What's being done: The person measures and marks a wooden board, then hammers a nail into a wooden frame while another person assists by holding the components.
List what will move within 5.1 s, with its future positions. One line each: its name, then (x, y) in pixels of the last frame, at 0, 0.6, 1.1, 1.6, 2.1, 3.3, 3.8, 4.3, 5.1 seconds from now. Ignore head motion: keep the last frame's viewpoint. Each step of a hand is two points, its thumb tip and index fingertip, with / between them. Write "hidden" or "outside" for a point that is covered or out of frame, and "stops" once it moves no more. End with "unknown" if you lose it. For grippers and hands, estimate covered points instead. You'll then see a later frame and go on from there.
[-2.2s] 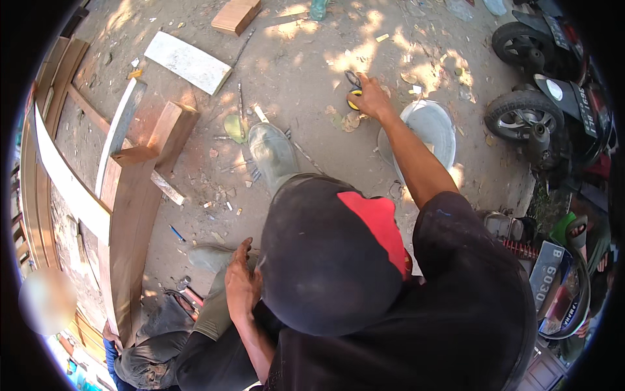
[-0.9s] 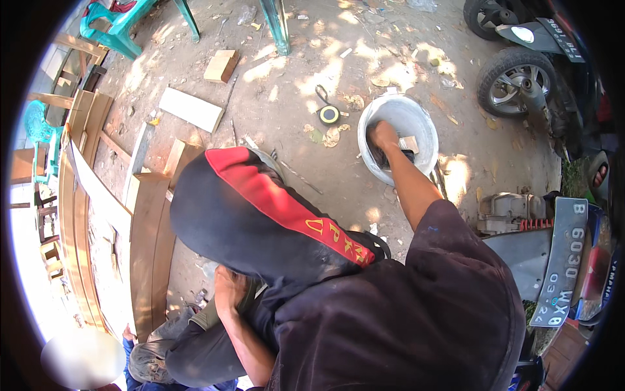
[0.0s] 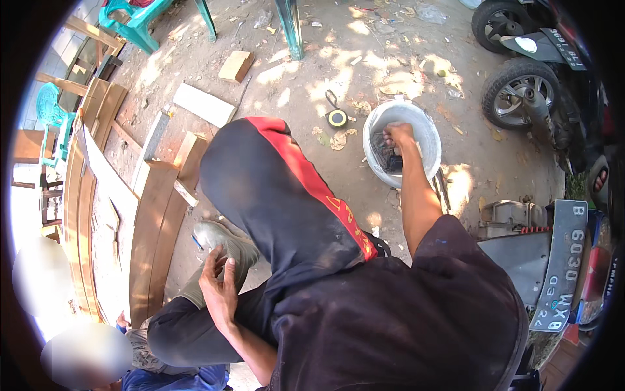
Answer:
red-handled hammer: (200, 298) (200, 298) (200, 298) (200, 298) (200, 298) (200, 298) (159, 309) (85, 296) (245, 69)
left hand: (230, 258)/(219, 245) (83, 128)/(87, 122) (133, 155)/(135, 158) (133, 166)/(131, 172) (133, 169)/(130, 173) (97, 241)/(98, 241) (119, 292)/(124, 292) (57, 263)/(58, 254) (134, 163)/(137, 166)
right hand: (386, 126)/(384, 127) (70, 122)/(75, 116) (168, 67)/(170, 64) (160, 169)/(139, 152) (164, 179)/(143, 163) (275, 65)/(277, 62) (216, 66)/(216, 62) (105, 137)/(104, 131) (153, 104)/(161, 96)

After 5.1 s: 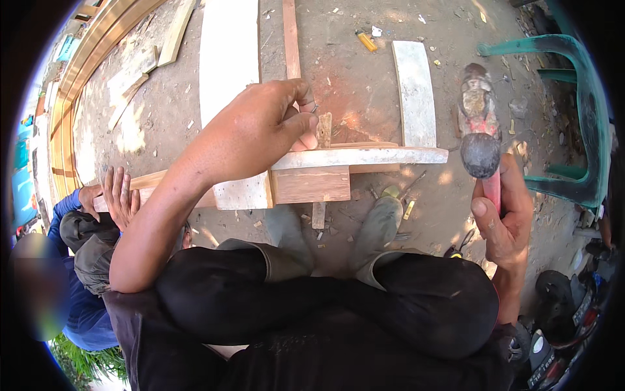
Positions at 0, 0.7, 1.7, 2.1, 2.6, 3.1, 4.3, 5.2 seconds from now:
red-handled hammer: (487, 171) (383, 178) (496, 106) (468, 126) (435, 111) (431, 100) (425, 47) (419, 91)
short weathered wooden board: (359, 156) (359, 156) (359, 156) (359, 156) (359, 156) (359, 156) (359, 156) (344, 163)
steel nail: (314, 109) hidden (329, 122) hidden hidden hidden (329, 134) (329, 134)
left hand: (313, 115)/(307, 116) (320, 110)/(307, 116) (319, 143)/(311, 145) (324, 145)/(315, 146) (329, 143)/(319, 144) (324, 143)/(311, 151) (270, 111)/(267, 84) (285, 175)/(271, 136)
right hand: (483, 195)/(481, 163) (394, 202)/(392, 178) (505, 104)/(474, 90) (502, 134)/(470, 111) (465, 111)/(436, 89) (445, 106)/(418, 72) (436, 61)/(432, 40) (389, 178)/(388, 156)

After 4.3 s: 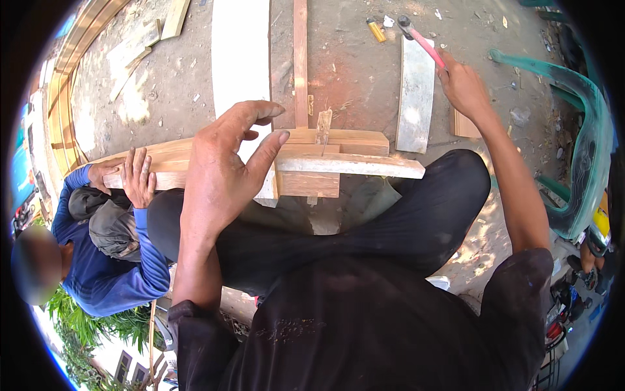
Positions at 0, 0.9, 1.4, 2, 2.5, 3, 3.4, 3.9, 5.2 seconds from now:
red-handled hammer: (430, 51) (416, 90) stops
short weathered wooden board: (350, 165) (335, 162) (333, 139) (384, 35) (349, 131) (348, 153) (364, 134) (368, 140) (357, 162)
steel nail: (323, 149) (323, 149) (321, 130) hidden hidden (351, 141) hidden hidden hidden
left hand: (275, 135)/(273, 109) (286, 179)/(276, 150) (306, 160)/(293, 110) (375, 154)/(353, 87) (371, 142)/(360, 119) (362, 181)/(344, 143) (364, 156)/(354, 115) (375, 148)/(352, 121) (361, 189)/(348, 147)
right hand: (438, 67)/(439, 45) (372, 176)/(374, 155) (379, 141)/(380, 126) (399, 138)/(379, 114) (474, 138)/(470, 112) (404, 154)/(397, 146) (425, 142)/(430, 116) (383, 136)/(393, 127) (408, 179)/(403, 154)

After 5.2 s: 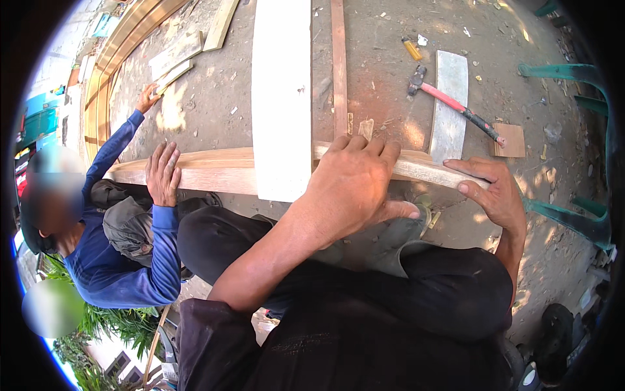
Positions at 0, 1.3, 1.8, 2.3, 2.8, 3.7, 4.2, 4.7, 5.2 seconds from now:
short weathered wooden board: (402, 166) (392, 169) (388, 164) (390, 163) (378, 163) (430, 9) (421, 36) (435, 55) (404, 56)
left hand: (406, 202)/(391, 154) (364, 204)/(371, 151) (357, 202)/(365, 156) (358, 199)/(361, 152) (356, 200)/(355, 151) outside outside/(398, 3) (454, 50)/(423, 35) (349, 0)/(360, 14)
right hand: (455, 190)/(448, 166) (422, 184)/(410, 161) (452, 133)/(421, 133) (507, 102)/(441, 75) (403, 174)/(391, 156) (507, 125)/(496, 111) (477, 139)/(463, 112) (450, 130)/(436, 119) (475, 133)/(478, 108)

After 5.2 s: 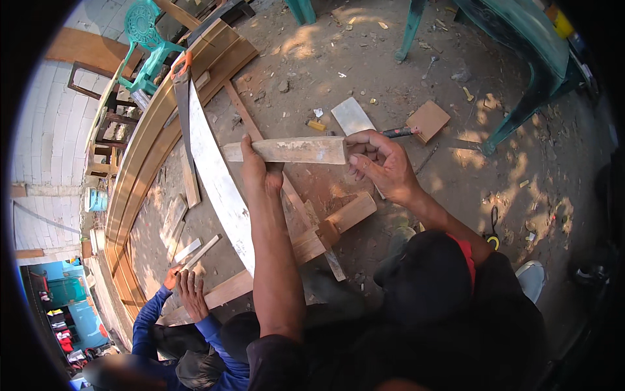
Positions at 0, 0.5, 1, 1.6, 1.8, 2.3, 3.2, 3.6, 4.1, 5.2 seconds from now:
short weathered wooden board: (288, 150) (299, 154) (304, 167) (310, 193) (315, 218) (320, 225) (322, 225) (323, 222) (332, 220) (328, 222)
left hand: (242, 136)/(258, 136) (254, 139)/(267, 143) (274, 166)/(284, 164) (261, 223)/(249, 210) (261, 240)/(248, 222) (317, 271)/(293, 232) (277, 298)/(230, 250) (323, 272)/(288, 224) (312, 263)/(289, 234) (307, 247)/(302, 241)
right hand: (351, 160)/(345, 142) (358, 164)/(356, 143) (361, 164)/(353, 150) (363, 179)/(356, 166) (356, 204)/(342, 193) (359, 215)/(341, 204) (358, 218)/(335, 209) (364, 213)/(346, 202) (402, 150)/(398, 140) (391, 258)/(392, 249)

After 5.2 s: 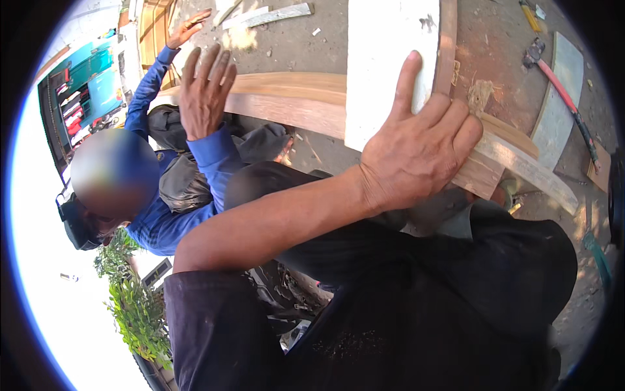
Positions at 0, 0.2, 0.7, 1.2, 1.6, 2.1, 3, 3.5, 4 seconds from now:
yellow and black tape measure: hidden hidden hidden (509, 279) (573, 262) (332, 11) (224, 73) hidden hidden
short weathered wooden board: (513, 159) (510, 156) (499, 135) (497, 136) (512, 153) (511, 151) (510, 150) (509, 149) (497, 135)
left hand: (456, 144)/(457, 131) (446, 141)/(454, 120) (438, 156)/(457, 110) (431, 154)/(448, 101) (442, 162)/(464, 115) (461, 149)/(481, 105) (445, 165)/(457, 119) (450, 162)/(462, 113) (441, 156)/(451, 108)
right hand: (468, 196)/(476, 190) (457, 182)/(466, 175) (580, 221)/(581, 221) (509, 269)/(522, 283) (583, 256)/(583, 253) outside (262, 72)/(260, 52) unknown

